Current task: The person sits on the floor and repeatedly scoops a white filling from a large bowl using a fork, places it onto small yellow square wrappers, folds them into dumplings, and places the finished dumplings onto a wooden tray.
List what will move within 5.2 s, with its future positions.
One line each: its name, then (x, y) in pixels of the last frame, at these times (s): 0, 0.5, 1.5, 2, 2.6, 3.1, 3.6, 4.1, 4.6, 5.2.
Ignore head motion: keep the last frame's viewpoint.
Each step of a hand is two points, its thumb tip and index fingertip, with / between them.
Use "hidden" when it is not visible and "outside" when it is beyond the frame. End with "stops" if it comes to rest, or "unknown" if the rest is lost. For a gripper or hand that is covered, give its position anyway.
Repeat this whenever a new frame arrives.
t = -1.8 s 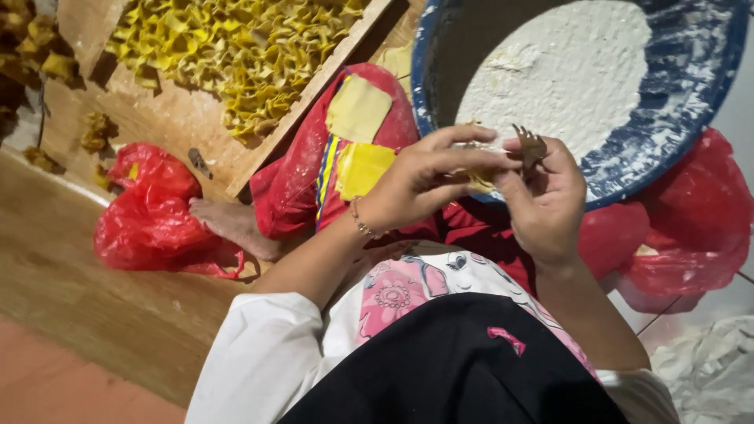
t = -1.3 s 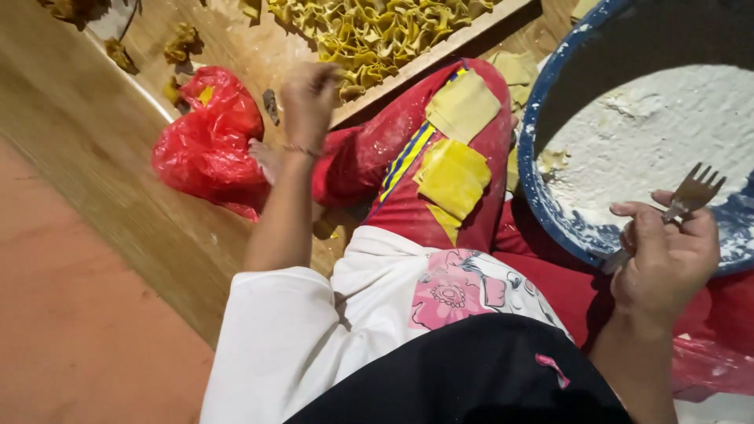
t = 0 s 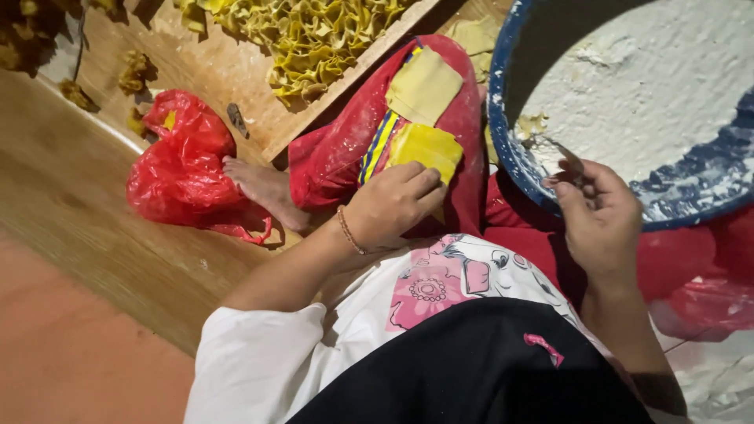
metal fork: (574, 165) (484, 167) (470, 163) (454, 170) (494, 155) (507, 157) (499, 149) (580, 171) (575, 157) (583, 161)
bright yellow dumpling wrapper: (426, 153) (426, 157) (415, 154) (421, 156) (402, 179) (411, 186) (463, 177) (448, 170) (452, 157) (464, 153)
left hand: (443, 220)/(441, 191) (404, 162)/(407, 160) (380, 169)/(383, 163) (412, 166)/(414, 165) (393, 158)/(398, 155) (409, 174)/(417, 162) (475, 167)/(479, 159) (450, 162)/(453, 144) (434, 146)/(439, 154) (450, 137)/(464, 137)
right hand: (561, 182)/(565, 162) (460, 178)/(462, 160) (443, 176)/(450, 171) (432, 180)/(437, 180) (475, 167)/(470, 148) (488, 171)/(486, 166) (488, 159)/(480, 157) (595, 174)/(587, 160) (596, 166)/(590, 177) (592, 169)/(588, 181)

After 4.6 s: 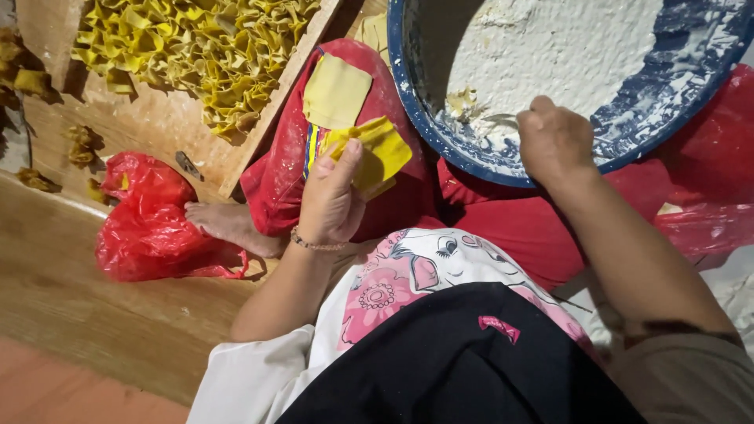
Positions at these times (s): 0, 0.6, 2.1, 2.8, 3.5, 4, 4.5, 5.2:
metal fork: (514, 120) (525, 122) (514, 127) (532, 167) (469, 112) (513, 121) (510, 117) (519, 123)
bright yellow dumpling wrapper: (377, 153) (384, 147) (422, 110) (476, 132) (422, 165) (186, 109) hidden hidden
bright yellow dumpling wrapper: hidden hidden (333, 160) (333, 160) (333, 160) (333, 160) (333, 160) (359, 165)
left hand: (355, 146)/(363, 154) (363, 135)/(380, 131) (385, 85)/(397, 122) (456, 148)/(468, 134) (411, 167)/(417, 161) (184, 109)/(183, 111) (216, 83)/(209, 71) (349, 170)/(351, 166)
right hand: (535, 123)/(533, 136) (535, 127)/(535, 140) (518, 143)/(523, 130) (490, 144)/(490, 141) (444, 146)/(468, 112) (476, 129)/(501, 102) (503, 136)/(498, 104) (533, 124)/(539, 134)

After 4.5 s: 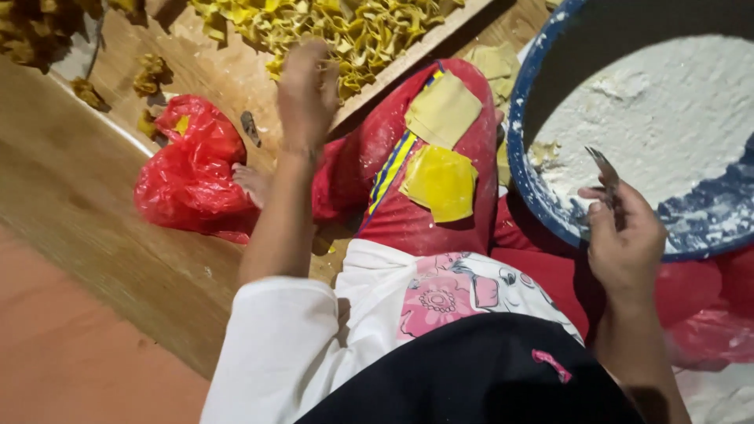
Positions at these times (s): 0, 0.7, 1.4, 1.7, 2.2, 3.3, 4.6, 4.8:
metal fork: (613, 188) (596, 192) (608, 222) (604, 195) (600, 204) (704, 229) (640, 196) (631, 192)
bright yellow dumpling wrapper: (439, 181) (470, 192) (503, 171) (571, 175) (575, 163) (642, 218) hidden hidden
left hand: (333, 66)/(334, 52) (460, 194)/(460, 191) (491, 154)/(493, 167) (548, 143)/(546, 166) (543, 137)/(544, 168) (638, 219)/(675, 204) (268, 58)/(278, 59) (297, 57)/(301, 37)
right hand: (599, 203)/(603, 172) (611, 197)/(612, 207) (622, 229)/(610, 223) (611, 209)/(617, 200) (605, 217)/(609, 211) (637, 213)/(680, 203) (607, 195)/(618, 195) (606, 197)/(606, 184)

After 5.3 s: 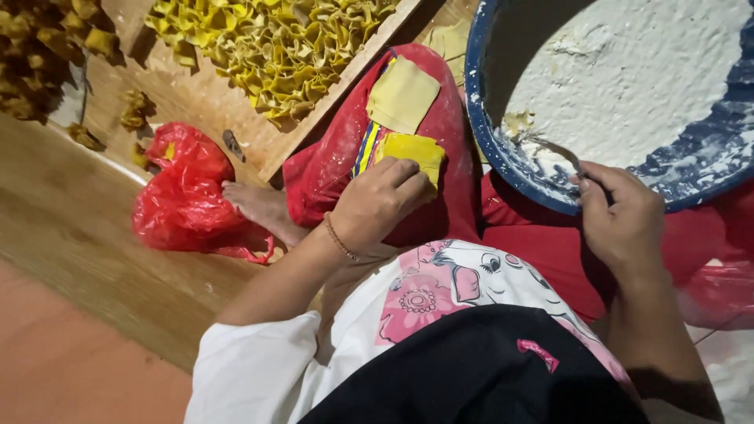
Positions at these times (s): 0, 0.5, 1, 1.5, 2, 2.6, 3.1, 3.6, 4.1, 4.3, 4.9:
metal fork: (573, 161) (511, 168) (463, 162) (492, 158) (472, 169) (465, 157) (557, 140) (561, 135) (536, 156) (540, 139) (552, 157)
bright yellow dumpling wrapper: (412, 159) (414, 159) (419, 164) (455, 170) (445, 165) (425, 171) (347, 141) (395, 147) (426, 132) (463, 131) (460, 112)
left hand: (434, 190)/(422, 184) (434, 191)/(426, 188) (405, 162)/(408, 162) (402, 167)/(400, 166) (450, 183)/(447, 178) (410, 179)/(412, 182) (333, 135)/(336, 122) (374, 148)/(382, 141) (401, 114)/(414, 111) (443, 118)/(452, 119) (424, 101)/(452, 100)
right hand: (590, 181)/(582, 162) (519, 183)/(514, 170) (435, 187)/(448, 169) (467, 170)/(476, 166) (451, 173)/(456, 187) (436, 175)/(445, 160) (573, 159)/(562, 140) (575, 142)/(576, 151) (548, 165)/(541, 153) (551, 159)/(550, 143) (565, 168)/(559, 158)

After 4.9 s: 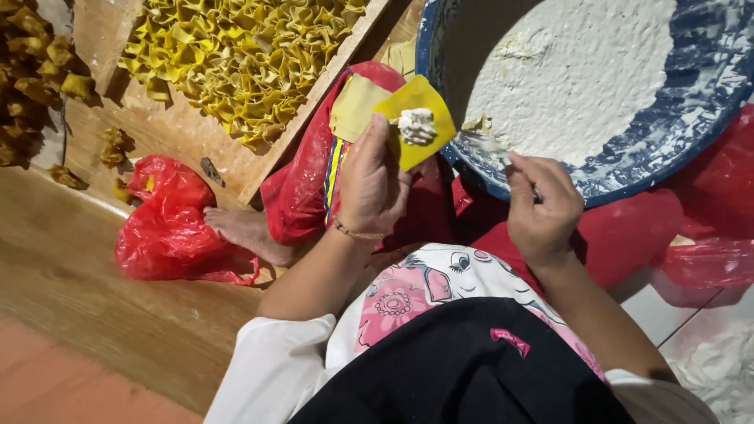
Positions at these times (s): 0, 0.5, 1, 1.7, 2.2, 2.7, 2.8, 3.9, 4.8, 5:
metal fork: (504, 157) (533, 164) (522, 148) (510, 135) (531, 137) (540, 153) (541, 150) (515, 144) (506, 152) (537, 147)
bright yellow dumpling wrapper: (416, 122) (478, 161) (468, 170) (254, 149) hidden hidden hidden hidden hidden hidden
pale yellow dumpling wrapper: (357, 108) (357, 108) (357, 108) (357, 108) (357, 108) (370, 103) (368, 103) (433, 130) (450, 136) (424, 123)
left hand: (378, 116)/(405, 113) (451, 169)/(460, 149) (463, 175)/(479, 140) (268, 160)/(254, 155) (264, 150)/(265, 149) (369, 124)/(363, 127) (358, 115)/(359, 117) (417, 115)/(422, 122) (421, 124)/(441, 116) (395, 117)/(417, 115)
right hand: (517, 166)/(510, 157) (498, 157)/(502, 158) (483, 160)/(507, 139) (477, 147)/(503, 130) (504, 153)/(515, 137) (549, 165)/(543, 153) (562, 162)/(550, 167) (525, 156)/(522, 145) (520, 160)/(519, 155) (546, 152)/(545, 153)

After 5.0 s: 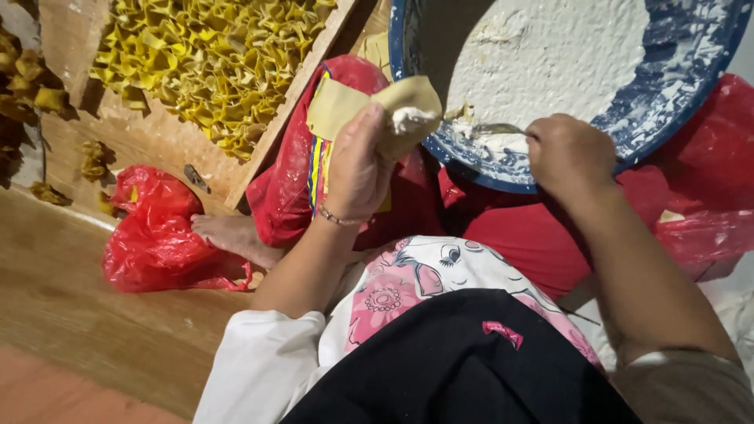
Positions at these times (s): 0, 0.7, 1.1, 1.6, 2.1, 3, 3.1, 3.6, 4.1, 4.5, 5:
metal fork: (523, 132) (512, 135) (554, 145) (576, 174) (555, 133) (533, 119) (537, 120) (508, 133) (484, 132) (504, 111) (503, 141)
pale yellow dumpling wrapper: (406, 114) (444, 132) (462, 116) (502, 148) (483, 163) hidden hidden hidden hidden hidden hidden
bright yellow dumpling wrapper: (350, 168) (350, 168) (350, 168) (350, 168) (350, 168) (350, 168) (350, 168) (363, 161) (339, 170) (375, 164) (390, 154)
left hand: (375, 110)/(397, 107) (435, 92)/(449, 119) (431, 96)/(462, 98) (493, 154)/(502, 139) (483, 177)/(507, 150) (218, 146)/(219, 144) (220, 145)/(219, 132) (365, 188)/(363, 186) (313, 169)/(319, 166) (359, 167)/(353, 145) (367, 152)/(378, 160)
right hand: (532, 137)/(532, 138) (532, 143)/(530, 136) (519, 155)/(534, 117) (508, 160)/(514, 159) (503, 149)/(530, 123) (504, 123)/(515, 113) (500, 128)/(516, 118) (511, 153)/(502, 139) (497, 143)/(481, 126) (520, 133)/(523, 134) (507, 133)/(509, 139)

